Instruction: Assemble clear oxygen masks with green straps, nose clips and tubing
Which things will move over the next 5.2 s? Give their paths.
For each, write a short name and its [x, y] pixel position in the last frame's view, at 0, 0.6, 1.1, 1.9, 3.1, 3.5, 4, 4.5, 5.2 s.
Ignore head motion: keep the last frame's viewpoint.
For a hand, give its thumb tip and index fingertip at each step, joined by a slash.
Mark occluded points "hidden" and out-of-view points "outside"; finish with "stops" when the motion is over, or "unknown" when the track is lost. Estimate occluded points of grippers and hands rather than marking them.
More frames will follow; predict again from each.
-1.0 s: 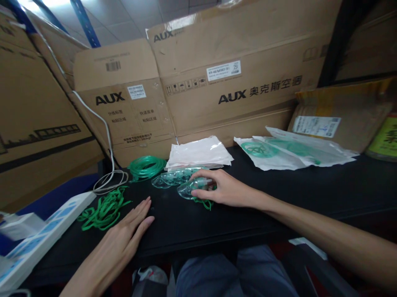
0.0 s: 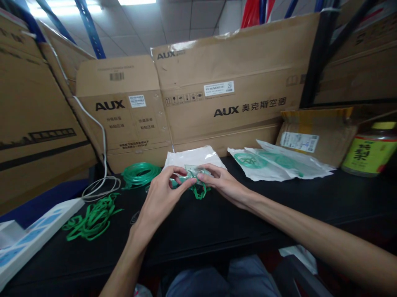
clear oxygen mask: [194, 175] [201, 185] [201, 183] [203, 185] [201, 191] [200, 191] [204, 181] [215, 175] [213, 175]
green elastic strap: [198, 191] [193, 195] [186, 189] [188, 195] [191, 198] [191, 200] [194, 199] [116, 162] [98, 215]
left hand: [194, 180]/[187, 176] [189, 184]/[190, 189] [182, 180]/[183, 183] [180, 182]/[183, 185] [191, 187]/[189, 187] [194, 187]/[191, 189] [196, 189]/[192, 192] [125, 163]/[121, 161] [97, 194]/[86, 204]
right hand: [197, 177]/[194, 171] [194, 185]/[193, 182] [196, 179]/[197, 179] [196, 182]/[196, 180] [196, 185]/[198, 188] [198, 186]/[198, 188] [205, 176]/[204, 179] [208, 170]/[210, 173] [205, 170]/[206, 173]

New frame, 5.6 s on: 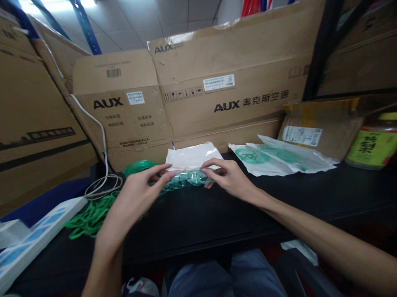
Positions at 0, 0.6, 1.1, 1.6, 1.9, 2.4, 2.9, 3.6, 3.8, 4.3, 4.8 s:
clear oxygen mask: [197, 176] [201, 168] [212, 163] [211, 170] [210, 170] [206, 172] [203, 175] [203, 177] [200, 178] stops
left hand: [173, 173]/[170, 168] [194, 172]/[197, 172] [189, 186]/[193, 173] [188, 185]/[192, 173] [188, 184]/[192, 173] [187, 185]/[192, 174] [183, 184]/[190, 176] [183, 185]/[191, 176] [183, 185]/[191, 176] [184, 186]/[192, 177] [186, 184]/[190, 173]
right hand: [202, 172]/[201, 172] [197, 181]/[187, 169] [207, 169]/[207, 157] [207, 176]/[206, 162] [208, 176]/[206, 163] [207, 181]/[202, 169] [205, 181]/[196, 174] [203, 183]/[196, 173] [204, 185]/[195, 174] [203, 184]/[193, 171] [200, 182]/[196, 169]

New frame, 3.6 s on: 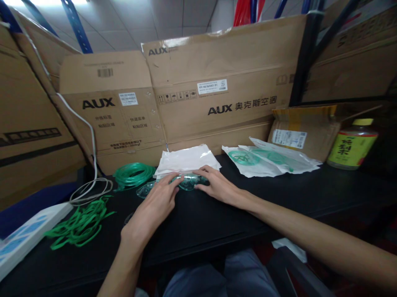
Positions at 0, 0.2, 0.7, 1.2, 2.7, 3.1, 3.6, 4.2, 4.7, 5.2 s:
white and clear plastic pouch: [287, 154] [287, 154] [287, 154] [287, 154] [275, 149] [271, 134] [189, 138] [183, 135] [182, 135] [186, 136]
green elastic strap: hidden hidden hidden hidden hidden hidden hidden [166, 136] [165, 130] [167, 125]
coiled green tubing: hidden hidden hidden hidden [277, 155] [257, 151] [228, 145] [185, 136] stops
left hand: [176, 187]/[185, 179] [177, 188]/[185, 178] [178, 189]/[186, 179] [180, 186]/[184, 175] [190, 183]/[193, 178] [200, 180]/[205, 175] [202, 137]/[208, 142] [179, 146]/[177, 146] stops
right hand: [197, 185]/[190, 175] [199, 187]/[190, 176] [197, 186]/[187, 174] [194, 184]/[190, 171] [274, 148]/[276, 146] [269, 119]/[271, 123] [207, 140]/[204, 144] [215, 136]/[213, 143] [216, 139]/[212, 141] [215, 137]/[216, 139]

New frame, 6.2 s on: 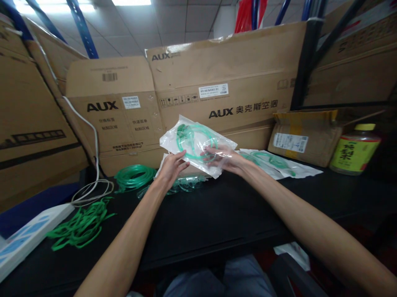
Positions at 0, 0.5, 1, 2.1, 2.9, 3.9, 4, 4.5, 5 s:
white and clear plastic pouch: [197, 146] [187, 146] [183, 151] [191, 162] [190, 164] [187, 164] stops
clear oxygen mask: [185, 136] [188, 147] [227, 131] [224, 141] [230, 162] [201, 209] [197, 219] [198, 230] [195, 223]
green elastic strap: [182, 131] [184, 145] [220, 138] [224, 155] [239, 182] [194, 212] [191, 221] [192, 232] [191, 227]
coiled green tubing: [198, 144] [205, 145] [247, 128] [243, 125] [240, 119] [228, 180] [228, 192] [221, 208] [215, 207]
left hand: [186, 151]/[185, 150] [167, 151]/[170, 149] [169, 149]/[173, 150] [194, 158]/[192, 156] [193, 161]/[190, 159] [211, 224]/[207, 202] [209, 235]/[207, 210] [208, 246]/[210, 221] [207, 235]/[208, 215]
right hand: [205, 149]/[205, 150] [214, 141]/[217, 143] [256, 122]/[257, 125] [256, 115]/[256, 123] [253, 108]/[253, 119] [242, 163]/[249, 173] [239, 178]/[245, 186] [226, 195]/[233, 198] [218, 224]/[218, 223]

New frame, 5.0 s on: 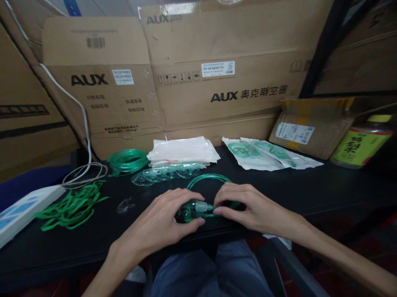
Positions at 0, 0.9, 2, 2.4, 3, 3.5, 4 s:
clear oxygen mask: [191, 210] [193, 209] [170, 205] [172, 199] [159, 205] stops
green elastic strap: [186, 213] [189, 213] [170, 211] [167, 207] [163, 202] stops
coiled green tubing: [213, 195] [215, 194] [210, 192] [212, 191] [214, 190] [217, 198] [224, 206]
left hand: [202, 221]/[205, 202] [203, 214]/[206, 207] [183, 204]/[182, 201] [186, 199]/[187, 187] [215, 204]/[218, 202] [215, 221]/[219, 214] [210, 232]/[222, 216]
right hand: [215, 211]/[214, 210] [211, 211]/[214, 218] [214, 205]/[211, 202] [215, 202]/[207, 198] [220, 178]/[217, 179] [226, 185]/[221, 184] [252, 232]/[235, 220]

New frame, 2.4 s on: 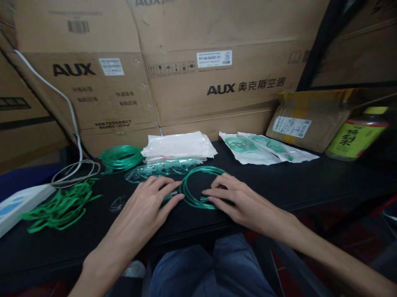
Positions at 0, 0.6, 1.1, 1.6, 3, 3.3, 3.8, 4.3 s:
clear oxygen mask: [166, 196] [152, 204] stops
coiled green tubing: [208, 187] [210, 186] [213, 194] [220, 203] [119, 132] [105, 127] [121, 155] [122, 154]
left hand: [181, 196]/[182, 184] [211, 200]/[214, 198] [211, 217]/[216, 210] [206, 228]/[218, 211] [99, 121]/[99, 120] [95, 123]/[94, 123] [116, 164]/[118, 162] [122, 162]/[118, 160]
right hand: [211, 198]/[203, 194] [217, 173]/[214, 174] [223, 180]/[217, 180] [248, 226]/[232, 215] [195, 133]/[189, 133] [195, 140]/[189, 144] [189, 156]/[187, 165] [187, 164]/[186, 173]

